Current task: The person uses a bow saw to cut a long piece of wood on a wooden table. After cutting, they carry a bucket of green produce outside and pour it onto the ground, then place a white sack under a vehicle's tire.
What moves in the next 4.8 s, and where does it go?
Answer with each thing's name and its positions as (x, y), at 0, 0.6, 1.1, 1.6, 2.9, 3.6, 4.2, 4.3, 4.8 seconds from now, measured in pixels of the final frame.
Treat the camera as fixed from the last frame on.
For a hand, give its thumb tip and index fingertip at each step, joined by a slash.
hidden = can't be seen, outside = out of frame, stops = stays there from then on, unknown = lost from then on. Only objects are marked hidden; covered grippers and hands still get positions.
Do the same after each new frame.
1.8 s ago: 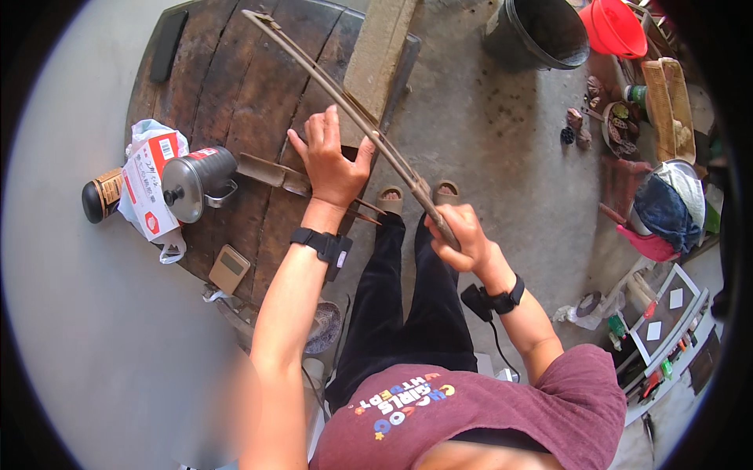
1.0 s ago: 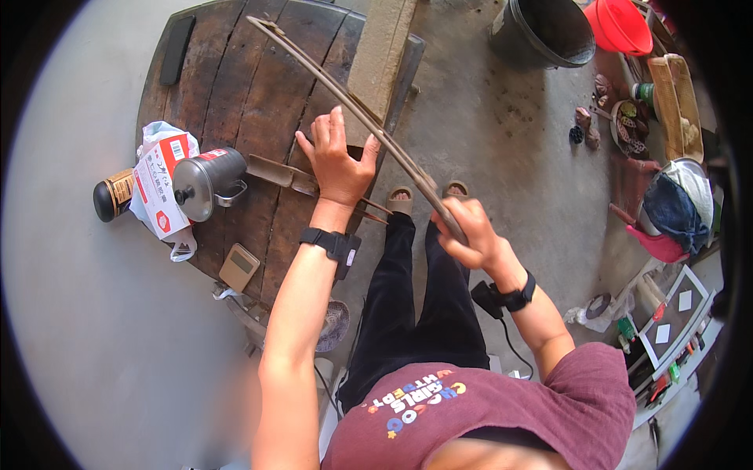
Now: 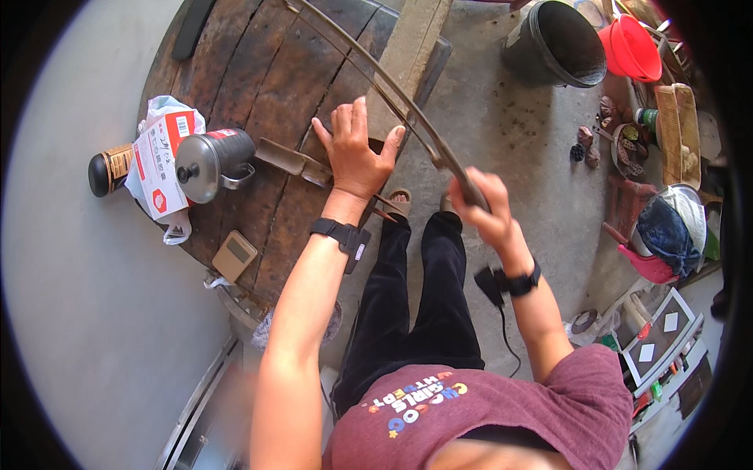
rusty bow saw: (388, 94) (390, 96) (397, 93) (403, 106) (404, 109) (385, 94) (365, 83) (384, 110) (398, 117)
right hand: (462, 208)/(455, 191) (464, 223)/(457, 205) (456, 224)/(449, 207) (461, 236)/(453, 216) (468, 245)/(462, 220) (441, 220)/(433, 194) (434, 219)/(428, 196) (446, 238)/(439, 214) (463, 250)/(454, 229)

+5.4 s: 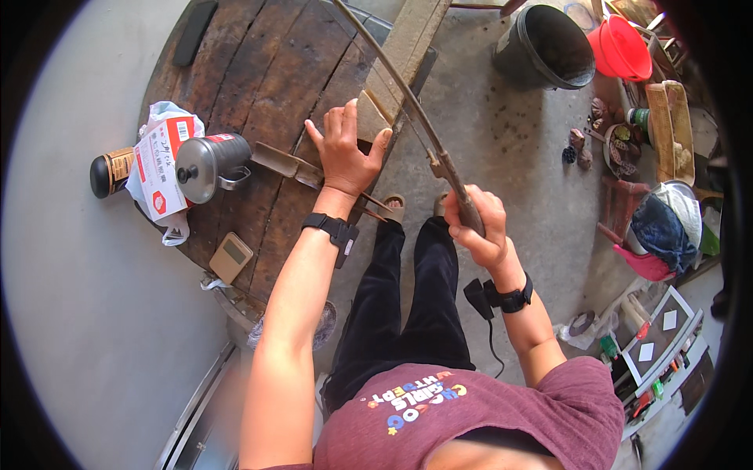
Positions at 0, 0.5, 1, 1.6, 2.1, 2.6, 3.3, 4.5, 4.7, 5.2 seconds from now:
rusty bow saw: (406, 103) (367, 91) (348, 74) (389, 125) (399, 125) (519, 105) (534, 99) (633, 147) (636, 141) (628, 68)
long wooden plank: (406, 53) (407, 51) (409, 52) (407, 49) (411, 40) (407, 48) (406, 55) (391, 39) (392, 33) (376, 37)
left hand: (389, 130)/(354, 101) (389, 134)/(355, 103) (387, 137)/(354, 103) (388, 134)/(355, 103) (388, 133)/(354, 101) (391, 138)/(353, 101) (391, 145)/(356, 103) (373, 108)/(380, 108) (366, 105)/(375, 103) (340, 140)/(347, 127)
right hand: (455, 232)/(449, 204) (433, 220)/(427, 199) (418, 194)/(416, 178) (451, 253)/(446, 234) (464, 258)/(461, 237) (532, 276)/(535, 265) (546, 279)/(548, 270) (604, 292)/(604, 273) (609, 290)/(609, 270) (627, 266)/(625, 244)

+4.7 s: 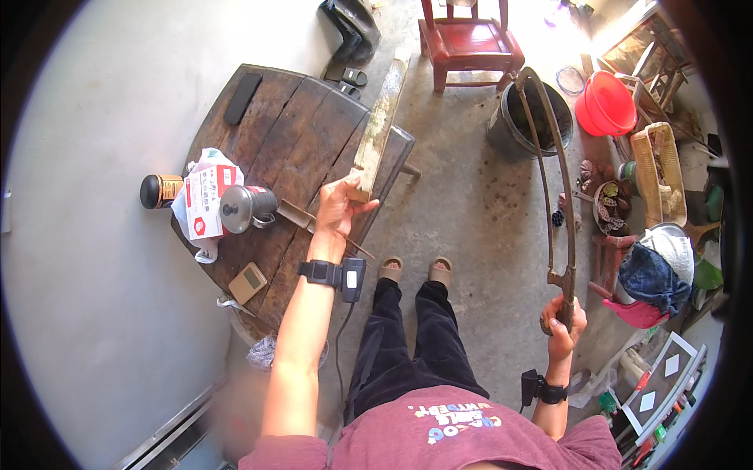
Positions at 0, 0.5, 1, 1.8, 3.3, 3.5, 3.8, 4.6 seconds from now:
rusty bow saw: (553, 188) (525, 133) (393, 87) (323, 109) (333, 134) (333, 134) (333, 134) hidden
long wooden plank: (380, 127) (364, 131) (314, 174) (310, 229) (296, 110) (301, 114) (324, 117) (352, 103)
left hand: (358, 180)/(367, 178) (337, 202)/(344, 194) (306, 247)/(293, 231) (320, 382)/(308, 358) (323, 185)/(316, 190) (325, 175)/(310, 188) (344, 195)/(341, 214) (459, 306)/(448, 303)
right hand: (553, 319)/(554, 304) (557, 292)/(555, 274) (472, 187)/(467, 175) (397, 148)/(396, 137) (591, 165)/(595, 172) (580, 151)/(584, 156) (567, 161)/(570, 164) (555, 146)/(557, 153)

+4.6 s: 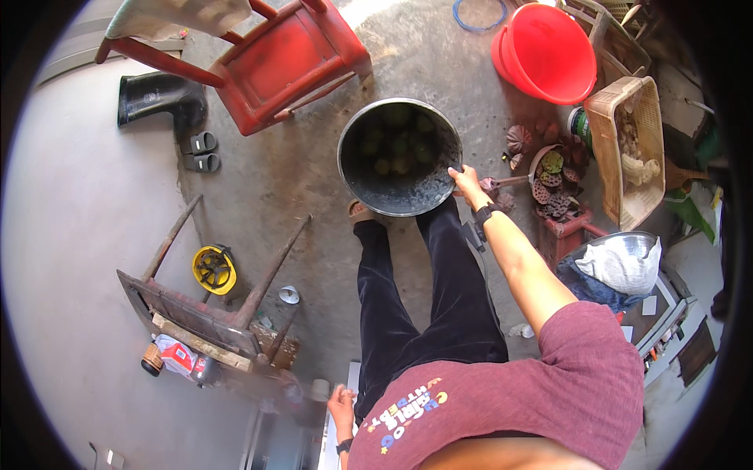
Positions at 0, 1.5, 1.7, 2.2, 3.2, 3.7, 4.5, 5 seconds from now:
black bucket of green produce: (400, 156) (400, 158) (400, 158) (400, 158) (400, 158) (404, 159) (462, 89) hidden
thin reddish-brown stick: hidden (401, 167) (396, 164) (405, 171) (507, 201) hidden hidden hidden
left hand: (346, 392)/(342, 385) (348, 376)/(344, 369) (341, 374)/(338, 367) (329, 365)/(326, 357) (340, 198)/(328, 194) (355, 195)/(355, 189) (374, 170)/(378, 169) outside
right hand: (448, 166)/(456, 163) (414, 198)/(413, 194) (416, 206)/(417, 202) (422, 212)/(421, 206) (495, 229)/(500, 227) (489, 233)/(489, 234) (526, 131)/(512, 120) outside

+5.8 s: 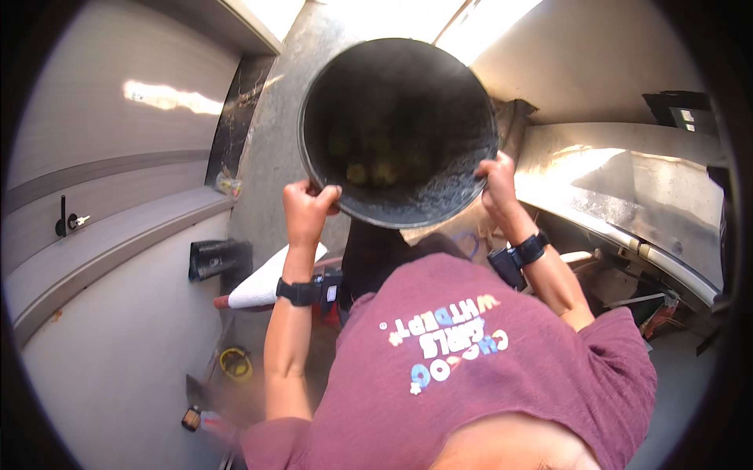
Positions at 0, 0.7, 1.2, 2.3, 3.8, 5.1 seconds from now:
black bucket of green produce: (398, 133) outside outside outside outside hidden
left hand: (331, 181)/(330, 184) (262, 10)/(265, 16) outside outside unknown
right hand: (474, 166)/(473, 150) (401, 0)/outside outside outside unknown

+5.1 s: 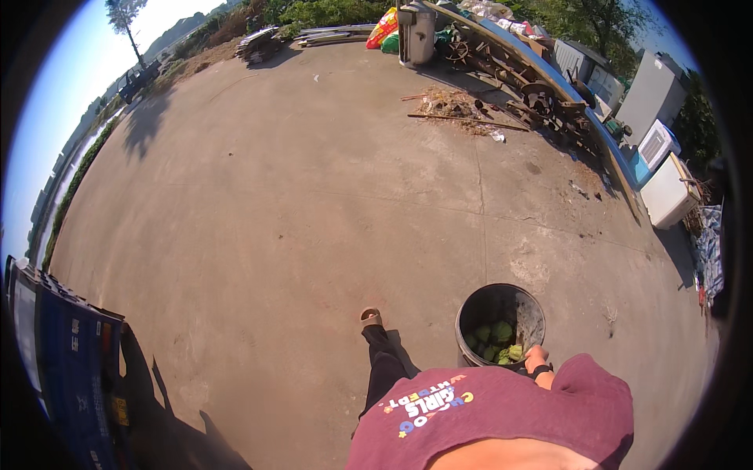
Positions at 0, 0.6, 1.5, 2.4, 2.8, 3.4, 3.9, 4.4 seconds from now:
black bucket of green produce: (500, 327) (402, 200) (324, 105) (310, 65) (314, 54) (312, 45) (309, 43) (308, 38)
left hand: (336, 460)/(329, 460) (237, 180)/(235, 177) (220, 93)/(220, 93) (242, 61)/(242, 61) (258, 69)/(257, 72) (265, 42)/(264, 43) (261, 53)/(260, 55) (265, 42)/(265, 43)
right hand: (532, 350)/(530, 351) (431, 208)/(431, 211) (333, 108)/(333, 109) (313, 64)/(314, 67) (315, 52)/(317, 56) (314, 43)/(315, 46) (309, 41)/(310, 43) (305, 38)/(305, 38)

